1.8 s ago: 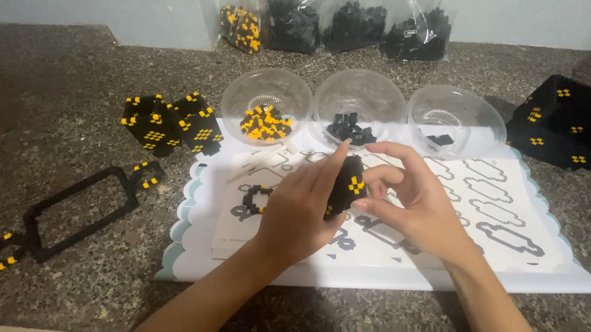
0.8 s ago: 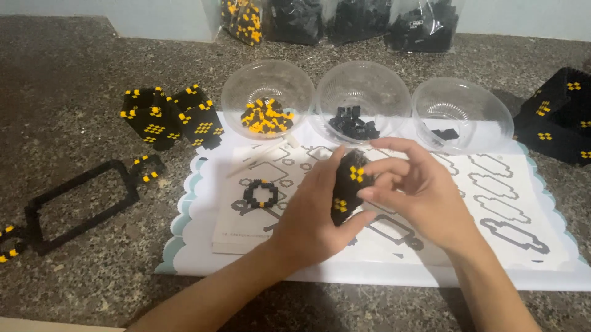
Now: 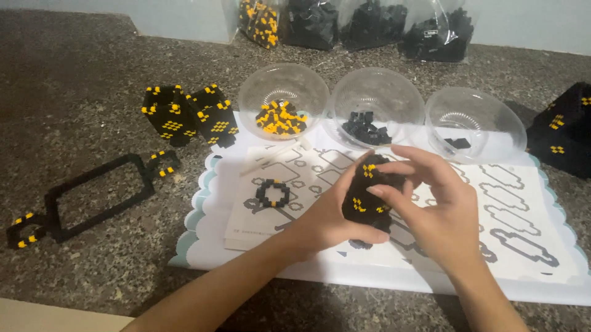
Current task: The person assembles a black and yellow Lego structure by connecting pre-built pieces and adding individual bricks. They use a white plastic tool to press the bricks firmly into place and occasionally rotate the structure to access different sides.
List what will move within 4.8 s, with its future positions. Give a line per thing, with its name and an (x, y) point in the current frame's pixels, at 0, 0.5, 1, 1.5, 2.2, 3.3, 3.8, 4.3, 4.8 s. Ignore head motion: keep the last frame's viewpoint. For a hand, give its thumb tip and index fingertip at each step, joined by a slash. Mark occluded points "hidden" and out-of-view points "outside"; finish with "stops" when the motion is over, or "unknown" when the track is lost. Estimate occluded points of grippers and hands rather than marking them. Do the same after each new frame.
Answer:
black and yellow brick tower under construction: (368, 194) (371, 195) (354, 173) (371, 174) (378, 182) (372, 211) (373, 217) (371, 211) (378, 194)
left hand: (387, 238)/(377, 151) (376, 228)/(388, 177) (353, 166)/(361, 159) (362, 161)/(372, 143) (354, 178)/(366, 154) (349, 182)/(357, 161) (351, 188)/(348, 177) (343, 183)/(355, 179) (374, 209)/(369, 148)
right hand: (377, 188)/(393, 153) (433, 146)/(378, 151) (383, 167)/(358, 138) (360, 189)/(367, 160) (346, 203)/(370, 153) (360, 216)/(348, 221) (371, 217)/(345, 216) (350, 217)/(348, 215) (389, 190)/(358, 173)

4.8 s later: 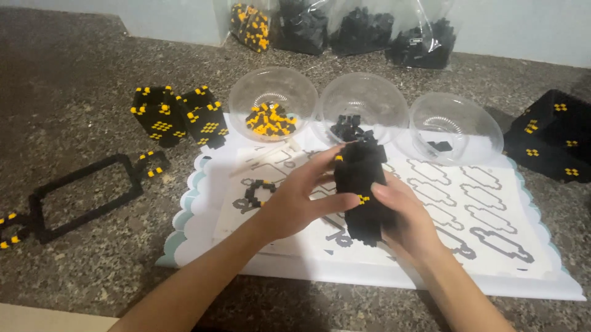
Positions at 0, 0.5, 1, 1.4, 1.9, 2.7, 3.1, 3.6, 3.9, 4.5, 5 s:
black and yellow brick tower under construction: (363, 193) (361, 197) (361, 202) (362, 204) (363, 201) (364, 204) (368, 207) (363, 202) (362, 204) (365, 205) (365, 208)
left hand: (358, 207)/(354, 149) (363, 199)/(356, 150) (364, 200)/(357, 151) (366, 201)/(357, 151) (363, 202)/(361, 148) (360, 205)/(364, 155) (364, 210)/(365, 156) (356, 192)/(362, 154) (359, 194)/(364, 153) (365, 206)/(362, 151) (370, 213)/(360, 157)
right hand: (373, 189)/(345, 173) (375, 192)/(347, 181) (381, 190)/(355, 181) (379, 190)/(353, 182) (382, 192)/(352, 180) (391, 178)/(369, 209) (396, 183)/(395, 213) (392, 179)/(384, 224) (387, 177)/(368, 215) (391, 184)/(392, 221) (392, 184)/(356, 185)

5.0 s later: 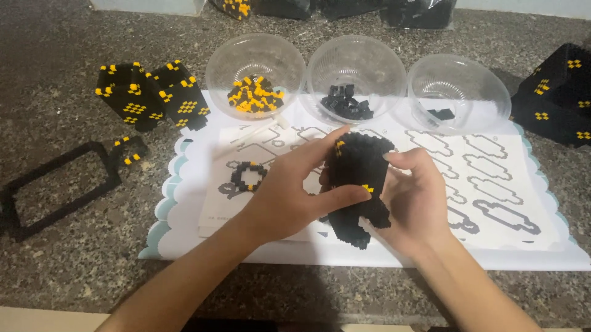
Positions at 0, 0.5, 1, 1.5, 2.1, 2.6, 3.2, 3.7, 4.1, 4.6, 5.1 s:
black and yellow brick tower under construction: (358, 187) (355, 184) (360, 184) (359, 186) (349, 185) (334, 183) (336, 186) (350, 184) (348, 183) (348, 183) (342, 175)
left hand: (362, 193)/(351, 130) (361, 181)/(347, 132) (368, 199)/(346, 132) (374, 210)/(340, 136) (372, 198)/(343, 131) (371, 194)/(330, 127) (374, 199)/(331, 125) (372, 208)/(346, 126) (376, 198)/(358, 148) (381, 205)/(355, 148) (379, 200)/(337, 140)
right hand: (387, 159)/(348, 162) (377, 151)/(330, 160) (381, 157)/(335, 157) (379, 156)/(361, 169) (365, 162)/(331, 169) (358, 165)/(363, 215) (362, 167)/(340, 184) (382, 165)/(340, 174) (378, 166)/(332, 165) (374, 169)/(337, 172) (365, 163)/(328, 165)

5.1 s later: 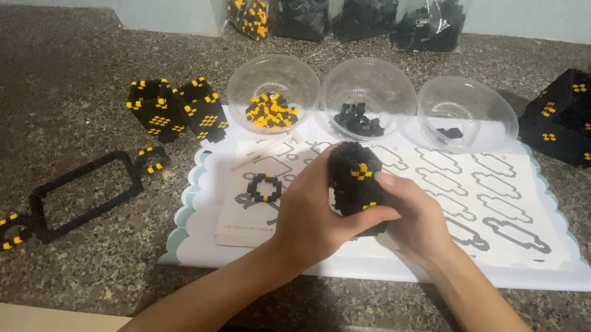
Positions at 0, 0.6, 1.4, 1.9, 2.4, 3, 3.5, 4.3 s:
black and yellow brick tower under construction: (357, 188) (372, 187) (367, 184) (369, 179) (373, 180) stops
left hand: (394, 213)/(354, 155) (380, 204)/(354, 130) (383, 205)/(352, 129) (377, 202)/(358, 128) (382, 206)/(362, 128) (382, 204)/(359, 129) (383, 208)/(359, 130) (385, 212)/(358, 131)
right hand: (379, 178)/(343, 179) (393, 158)/(352, 167) (386, 166)/(350, 164) (393, 165)/(354, 167) (393, 167)/(362, 172) (394, 167)/(357, 166) (389, 168)/(356, 169) (391, 174)/(359, 176)

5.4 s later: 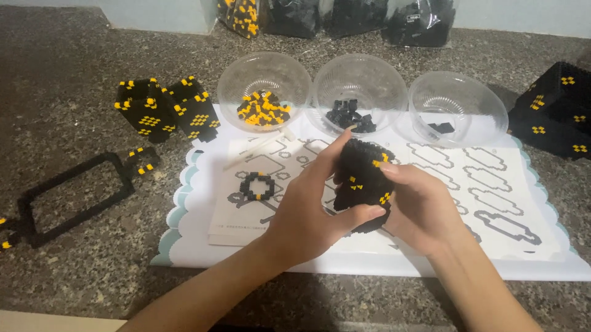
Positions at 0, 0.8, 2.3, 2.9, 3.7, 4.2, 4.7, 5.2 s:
black and yellow brick tower under construction: (365, 184) (365, 182) (372, 203) (362, 193) (368, 168) (373, 158) (389, 156) (382, 153)
small black and yellow brick ring: hidden hidden hidden hidden hidden (206, 211) (307, 177) (310, 177)
left hand: (375, 210)/(350, 133) (377, 211)/(348, 132) (345, 183)/(349, 175) (330, 157)/(338, 163) (242, 159)/(256, 143) (206, 213)/(223, 185) (304, 171)/(311, 150) (219, 155)/(236, 149)
right hand: (382, 171)/(350, 176) (378, 175)/(346, 176) (380, 179)/(344, 195) (351, 189)/(336, 174) (394, 144)/(355, 150) (374, 133)/(373, 122) (395, 122)/(397, 123) (364, 160)/(401, 112)

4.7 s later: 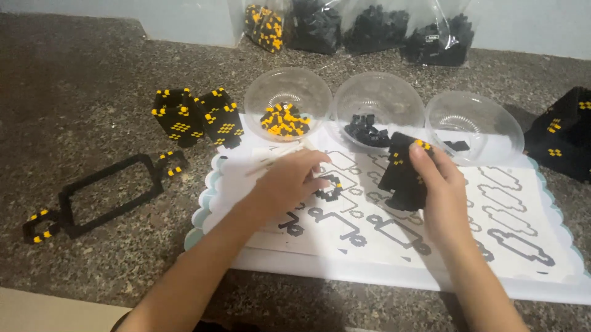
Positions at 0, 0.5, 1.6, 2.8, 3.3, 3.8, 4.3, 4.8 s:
small black and yellow brick ring: (276, 193) (276, 193) (276, 193) (276, 193) (276, 193) (276, 193) (262, 196) hidden
left hand: (323, 181)/(330, 162) (243, 162)/(260, 157) (279, 219)/(302, 180) (264, 217)/(285, 186) (278, 203)/(300, 169) (209, 200)/(221, 175) (256, 211)/(269, 192) (323, 200)/(336, 162)
right hand: (415, 142)/(415, 142) (382, 175)/(420, 132) (387, 172)/(411, 142) (384, 171)/(415, 146) (386, 171)/(415, 146) (385, 173)/(414, 142) (405, 165)/(412, 133) (423, 153)/(414, 135)

